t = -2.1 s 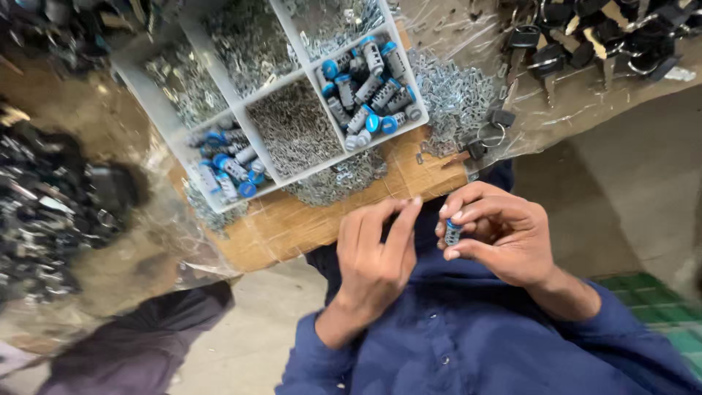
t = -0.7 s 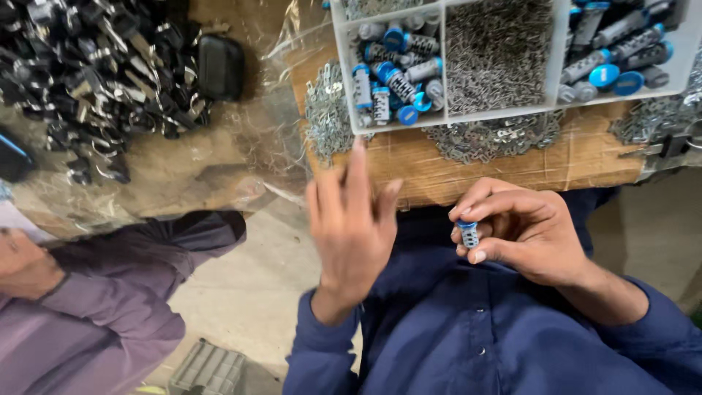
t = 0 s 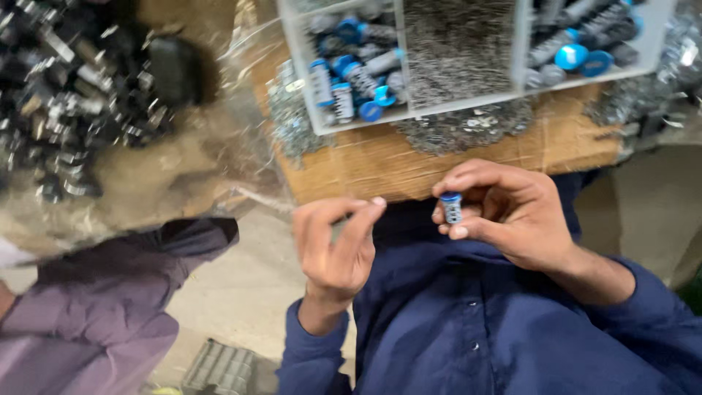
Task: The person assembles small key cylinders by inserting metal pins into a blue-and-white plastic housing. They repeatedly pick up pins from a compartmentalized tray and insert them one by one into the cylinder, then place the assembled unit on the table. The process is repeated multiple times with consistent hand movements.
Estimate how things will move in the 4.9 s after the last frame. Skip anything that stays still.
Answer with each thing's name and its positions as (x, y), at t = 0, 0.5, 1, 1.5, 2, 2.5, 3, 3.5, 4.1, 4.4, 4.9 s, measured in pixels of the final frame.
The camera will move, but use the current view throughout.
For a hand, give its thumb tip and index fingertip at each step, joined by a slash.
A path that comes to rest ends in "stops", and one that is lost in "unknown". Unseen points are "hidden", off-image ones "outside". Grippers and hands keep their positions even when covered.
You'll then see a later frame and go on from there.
blue-capped grey lock cylinder: (452, 208) (437, 217) (455, 224) (486, 216) (466, 224) (485, 227) (478, 219) (458, 252) (513, 212) (514, 213) (573, 225)
left hand: (370, 207)/(373, 198) (420, 228)/(435, 216) (373, 177)/(341, 147) (365, 196)/(365, 193) (455, 229)/(474, 224) (415, 188)/(439, 182) (399, 214)/(411, 204) (462, 248)/(459, 242) (475, 232)/(486, 228) (504, 229)/(523, 219) (546, 177)/(560, 123)
right hand: (457, 226)/(450, 191) (444, 234)/(437, 204) (457, 243)/(449, 211) (485, 234)/(489, 199) (468, 243)/(465, 211) (490, 241)/(486, 212) (477, 236)/(479, 205) (468, 254)/(462, 232) (513, 233)/(522, 196) (508, 233)/(518, 197) (566, 242)/(583, 210)

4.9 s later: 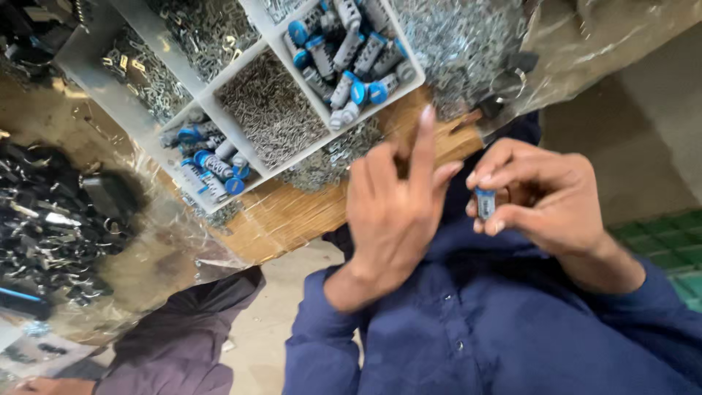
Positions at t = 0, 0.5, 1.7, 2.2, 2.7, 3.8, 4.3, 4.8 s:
blue-capped grey lock cylinder: (485, 203) (446, 200) (574, 132) (356, 226) (334, 230) (226, 386) hidden hidden
black-headed keys on a ring: (501, 93) (501, 93) (505, 107) (313, 256) (290, 269) hidden hidden hidden
left hand: (439, 168)/(417, 122) (384, 229)/(383, 223) (477, 145)/(486, 134) (327, 256)/(314, 243) (289, 255)/(275, 240) (204, 349)/(139, 364) (104, 226)/(36, 216) (118, 219)/(53, 204)
right hand: (487, 220)/(486, 187) (450, 219)/(444, 183) (593, 134)/(585, 111) (372, 223)/(359, 211) (353, 215)/(331, 216) (379, 262)/(329, 188) (363, 382)/(304, 336) (358, 389)/(314, 367)

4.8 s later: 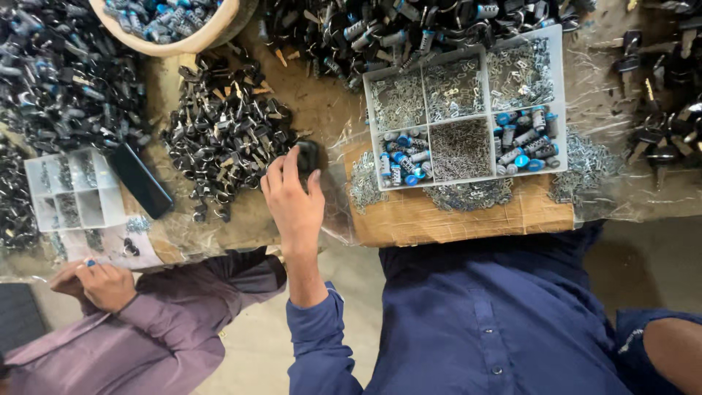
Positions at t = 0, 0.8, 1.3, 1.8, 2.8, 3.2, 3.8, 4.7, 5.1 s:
black earbud case: (306, 159) (308, 163) (305, 167) (310, 176) (295, 166) stops
left hand: (313, 176)/(297, 149) (317, 173)/(301, 159) (320, 178)/(299, 153) (312, 189)/(306, 172) (282, 208)/(274, 187) (309, 286)/(304, 261) (316, 275)/(308, 252) (284, 179)/(284, 165) (305, 179)/(281, 154)
right hand: (524, 311)/(509, 285) (459, 277)/(448, 273) (468, 252)/(468, 236) (468, 249)/(468, 236) (476, 241)/(475, 220) (476, 238)/(475, 220) (477, 238)/(475, 219) (507, 201)/(476, 196) (500, 205)/(472, 199)

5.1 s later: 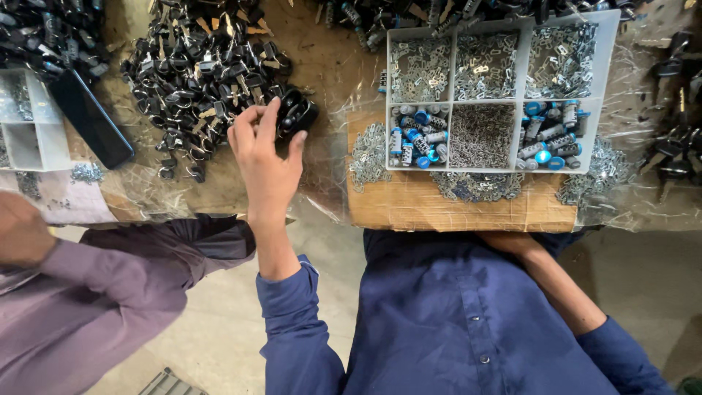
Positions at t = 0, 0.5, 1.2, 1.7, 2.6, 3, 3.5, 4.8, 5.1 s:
black earbud case: (294, 115) (293, 116) (320, 120) stops
blue-capped grey lock cylinder: hidden hidden hidden hidden (537, 149) (535, 137) (526, 136) (516, 139) (531, 129)
left hand: (299, 137)/(276, 103) (300, 127)/(278, 106) (438, 194)/(452, 172) (321, 134)/(302, 109) (434, 177)/(446, 159) (488, 140)/(486, 134) (502, 142)/(506, 130) (503, 138)/(497, 123) (500, 130)/(498, 124)
right hand: (492, 190)/(465, 181) (464, 220)/(463, 193) (539, 247)/(543, 236) (556, 172)/(554, 151) (557, 140)/(545, 125) (546, 137)/(543, 115) (519, 152)/(534, 122) (512, 156)/(527, 124) (526, 148)/(538, 110)

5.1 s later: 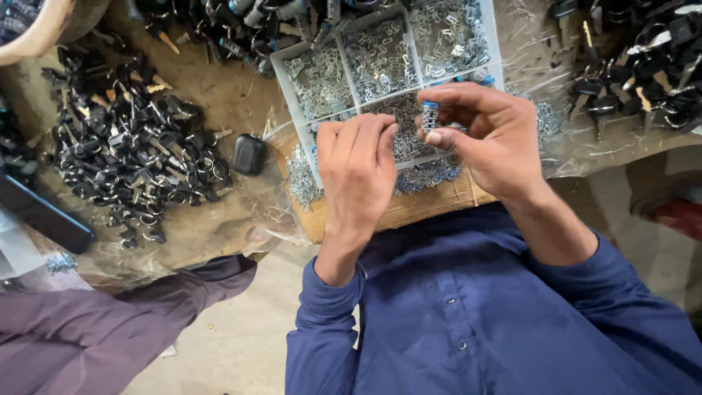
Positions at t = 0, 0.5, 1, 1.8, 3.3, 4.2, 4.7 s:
blue-capped grey lock cylinder: (429, 115) (422, 117) (421, 128) (419, 129) (419, 131) (420, 126) (430, 111)
left hand: (398, 126)/(393, 122) (409, 134)/(401, 122) (411, 137)/(399, 129) (411, 137)/(400, 126) (413, 135)/(404, 125) (411, 134)/(406, 125) (410, 122)/(396, 110)
right hand: (431, 135)/(428, 95) (424, 136)/(425, 102) (427, 140)/(423, 115) (423, 136)/(421, 116) (426, 137)/(424, 120) (427, 132)/(426, 112) (431, 127)/(438, 99)

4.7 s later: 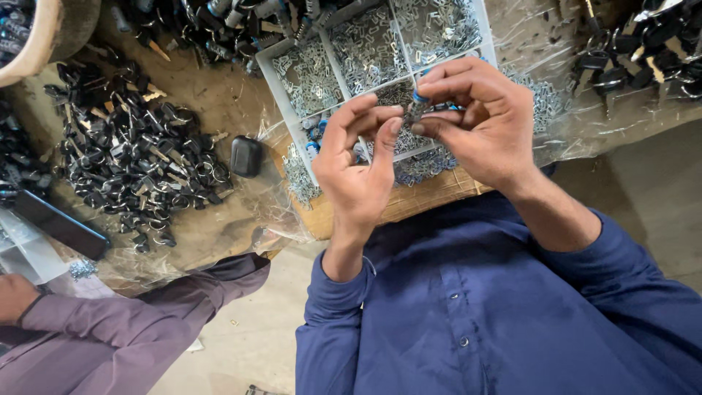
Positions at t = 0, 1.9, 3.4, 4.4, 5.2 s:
blue-capped grey lock cylinder: (418, 106) (540, 223) (567, 225) (527, 249) (531, 246)
left hand: (396, 121)/(380, 109) (443, 85)/(461, 70) (501, 205)/(501, 181) (471, 233)/(480, 225) (504, 231)/(503, 208)
right hand: (421, 123)/(424, 94) (539, 237)/(551, 211) (553, 241)/(575, 217) (522, 263)/(533, 237) (525, 260)/(531, 233)

